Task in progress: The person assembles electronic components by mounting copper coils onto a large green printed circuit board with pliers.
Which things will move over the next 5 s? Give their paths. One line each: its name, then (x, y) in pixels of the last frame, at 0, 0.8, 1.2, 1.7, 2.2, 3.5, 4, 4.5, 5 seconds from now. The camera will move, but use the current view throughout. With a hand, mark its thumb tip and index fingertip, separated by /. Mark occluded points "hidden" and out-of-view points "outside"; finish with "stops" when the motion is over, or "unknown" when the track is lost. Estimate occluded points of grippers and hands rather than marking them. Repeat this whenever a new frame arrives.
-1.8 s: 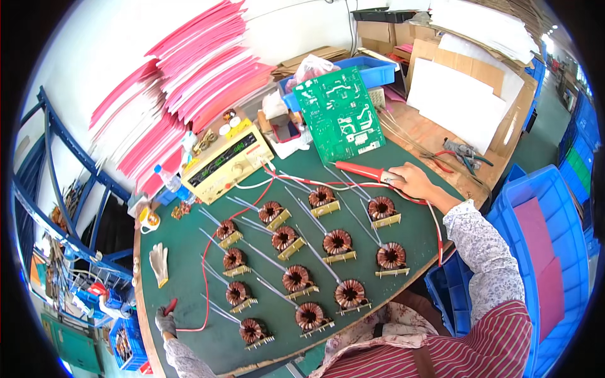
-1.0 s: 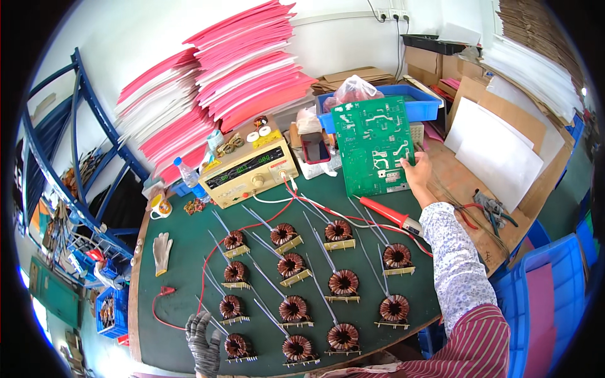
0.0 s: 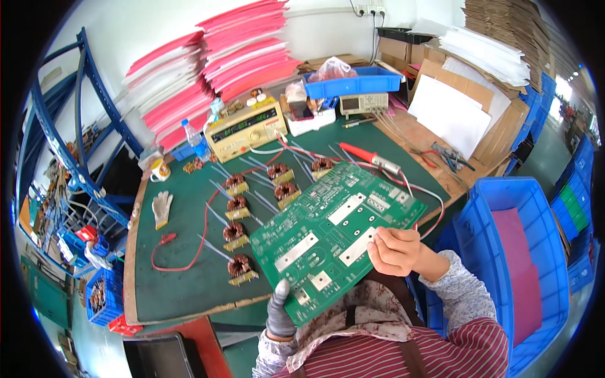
large green printed circuit board: (336, 238) (294, 297) (259, 272) (264, 293) (271, 280) (251, 282) (245, 283) (240, 286) (266, 284)
copper toroidal coil: (373, 216) (373, 216) (373, 216) (373, 217) (375, 231) (311, 278) (289, 287) (279, 290) (331, 186)
left hand: (283, 284)/(297, 259) (230, 342)/(240, 318) (272, 320)/(258, 307) (276, 336)/(264, 323) (278, 319)/(270, 303) (266, 317)/(261, 304) (268, 313)/(265, 296) (261, 308)/(265, 290) (246, 313)/(243, 296)
right hand: (375, 242)/(375, 247) (354, 270)/(342, 268) (314, 300)/(307, 286) (372, 231)/(371, 202) (373, 244)/(380, 226) (303, 291)/(305, 265) (285, 293)/(285, 274) (276, 297)/(277, 273) (322, 182)/(324, 177)

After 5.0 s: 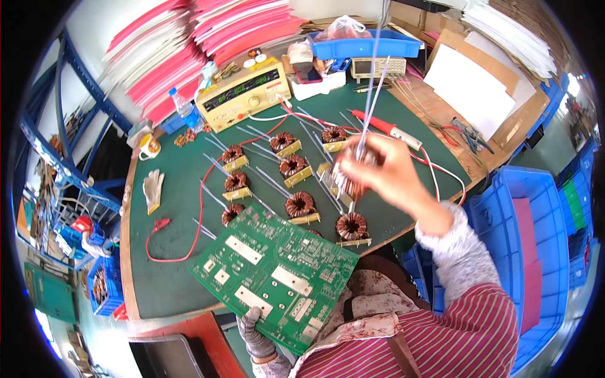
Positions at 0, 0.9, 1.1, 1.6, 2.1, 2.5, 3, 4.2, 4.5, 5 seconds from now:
large green printed circuit board: (274, 276) (275, 277) (272, 272) (266, 277) (256, 279) (251, 278) (267, 275) (274, 281) (264, 286) (281, 267)
copper toroidal coil: (357, 168) (389, 111) stops
copper toroidal coil: (390, 155) (390, 155) (393, 156) (359, 225) (311, 273) (298, 284) (332, 232) (401, 112) stops
copper toroidal coil: (352, 227) (352, 227) (352, 227) (352, 227) (352, 227) (352, 227) (352, 227) (352, 227) (352, 231) (352, 241)
left hand: (254, 311)/(248, 288) (255, 314)/(249, 291) (255, 311)/(249, 291) (261, 313)/(247, 291) (268, 309)/(257, 290) (270, 310)/(261, 287) (252, 311)/(240, 291) (253, 316)/(250, 293) (254, 325)/(244, 300) (284, 303)/(272, 287)
right hand: (346, 162)/(347, 155) (379, 138)/(384, 126) (388, 166)/(390, 153) (357, 218)/(355, 210) (305, 274)/(304, 255) (292, 291)/(292, 264) (322, 236)/(317, 213) (361, 197)/(364, 184) (354, 247)/(348, 216) (345, 234)/(343, 227)

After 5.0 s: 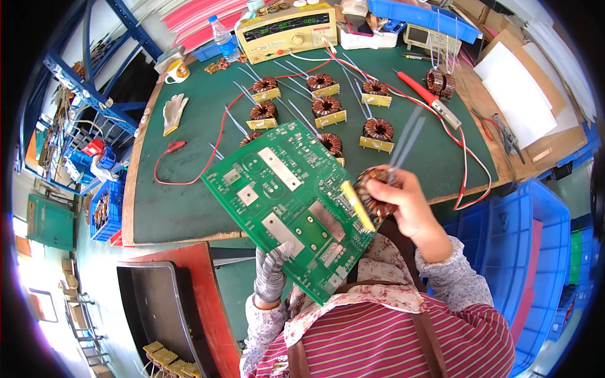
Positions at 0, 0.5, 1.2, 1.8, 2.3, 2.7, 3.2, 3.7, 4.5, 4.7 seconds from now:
large green printed circuit board: (291, 208) (296, 205) (300, 204) (302, 207) (302, 207) (300, 207) (298, 207) (305, 196) (326, 199) (327, 201)
copper toroidal coil: (376, 192) (359, 220) (360, 225) (370, 225) (356, 229) (348, 230) (348, 227) (353, 221) (459, 93) (458, 93)
left hand: (286, 247)/(277, 228) (298, 243)/(297, 225) (303, 241)/(303, 223) (302, 239)/(295, 213) (304, 242)/(299, 216) (306, 241)/(301, 212) (311, 247)/(303, 211) (305, 241)/(299, 212) (304, 236)/(300, 218) (304, 237)/(300, 216)
right hand: (369, 185)/(368, 179) (348, 221)/(352, 201) (354, 222)/(361, 202) (364, 224)/(375, 197) (348, 230)/(359, 205) (338, 230)/(350, 205) (338, 234)/(346, 209) (338, 226)/(348, 203) (455, 85)/(462, 88) (457, 82)/(461, 86)

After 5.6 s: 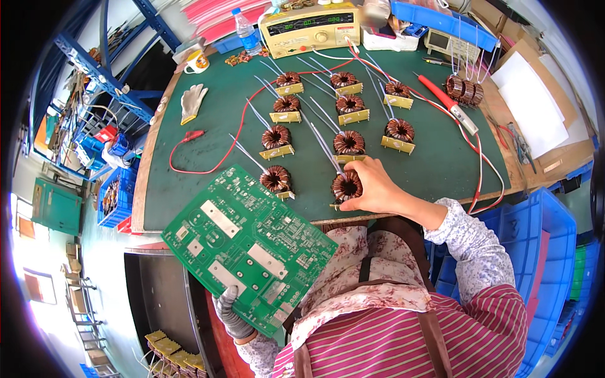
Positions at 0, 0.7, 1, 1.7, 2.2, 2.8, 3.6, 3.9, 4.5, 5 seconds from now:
large green printed circuit board: (249, 250) (280, 217) (288, 207) (285, 205) (286, 211) (295, 212) (302, 212) (304, 214) (296, 219) (288, 219)
copper toroidal coil: (347, 186) (375, 200) (368, 223) (342, 233) (343, 232) (418, 153) (487, 107) stops
copper toroidal coil: (399, 131) (399, 131) (399, 131) (399, 131) (399, 131) (399, 131) (399, 131) (399, 131) (393, 152) (344, 227)
left hand: (232, 289)/(227, 264) (276, 258)/(269, 239) (293, 257)/(287, 236) (301, 257)/(294, 232) (304, 257)/(294, 227) (275, 254)/(263, 232) (272, 251)/(269, 229) (270, 251)/(269, 229) (279, 251)/(273, 236) (282, 251)/(277, 234)
right hand: (345, 208)/(349, 169) (367, 203)/(366, 183) (357, 223)/(366, 207) (328, 241)/(346, 208) (329, 239)/(343, 209) (412, 147)/(421, 129) (484, 102)/(493, 102) (457, 98)/(462, 91) (389, 165)/(393, 149) (338, 228)/(340, 214)

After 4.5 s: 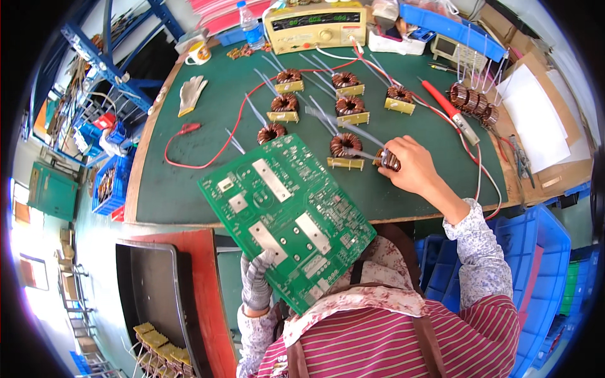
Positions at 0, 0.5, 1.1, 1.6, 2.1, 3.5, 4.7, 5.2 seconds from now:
large green printed circuit board: (286, 221) (278, 222) (276, 220) (273, 220) (286, 218) (287, 221) (277, 232) (273, 233)
copper toroidal coil: (389, 159) (334, 234) (329, 245) (318, 248) (375, 190) (493, 129) (497, 125) (497, 125)
copper toroidal coil: (345, 146) (345, 146) (345, 146) (345, 146) (345, 146) (345, 146) (345, 176) (337, 230)
left hand: (268, 253)/(263, 237) (271, 254)/(267, 236) (279, 260)/(278, 233) (283, 262)/(274, 228) (259, 260)/(251, 236) (258, 258)/(254, 244) (258, 259)/(257, 237) (270, 264)/(267, 239)
right hand: (384, 171)/(388, 155) (327, 233)/(330, 219) (319, 249)/(330, 223) (313, 252)/(320, 227) (360, 185)/(370, 160) (498, 117)/(499, 120) (340, 187)/(343, 169) (326, 232)/(328, 212)

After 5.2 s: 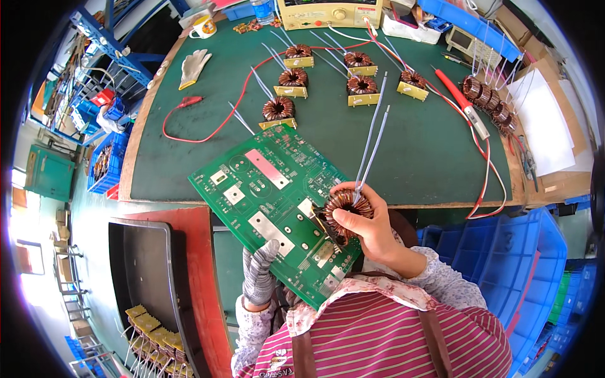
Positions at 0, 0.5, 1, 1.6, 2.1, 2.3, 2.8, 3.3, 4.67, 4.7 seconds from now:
large green printed circuit board: (277, 211) (274, 210) (292, 193) (304, 204) (309, 203) (306, 201) (307, 207) stops
copper toroidal coil: (348, 212) (329, 224) (361, 206) (496, 122) (473, 107) (473, 103) (475, 109) stops
copper toroidal coil: (412, 80) (412, 80) (412, 80) (412, 80) (412, 80) (412, 80) (412, 85) (414, 90) (404, 99) (404, 97)
left hand: (273, 244)/(269, 217) (282, 244)/(281, 218) (281, 247)/(273, 218) (269, 234)/(265, 212) (273, 234)/(271, 212) (271, 233)/(271, 213) (280, 241)/(279, 217) (286, 237)/(285, 213) (292, 241)/(294, 219) (291, 242)/(294, 219)
right hand: (335, 214)/(338, 192) (314, 231)/(323, 206) (347, 202)/(354, 176) (487, 119)/(497, 111) (467, 105)/(478, 101) (464, 99)/(479, 89) (404, 94)/(410, 77) (408, 96)/(419, 83) (410, 115)/(412, 80) (410, 115)/(411, 81)

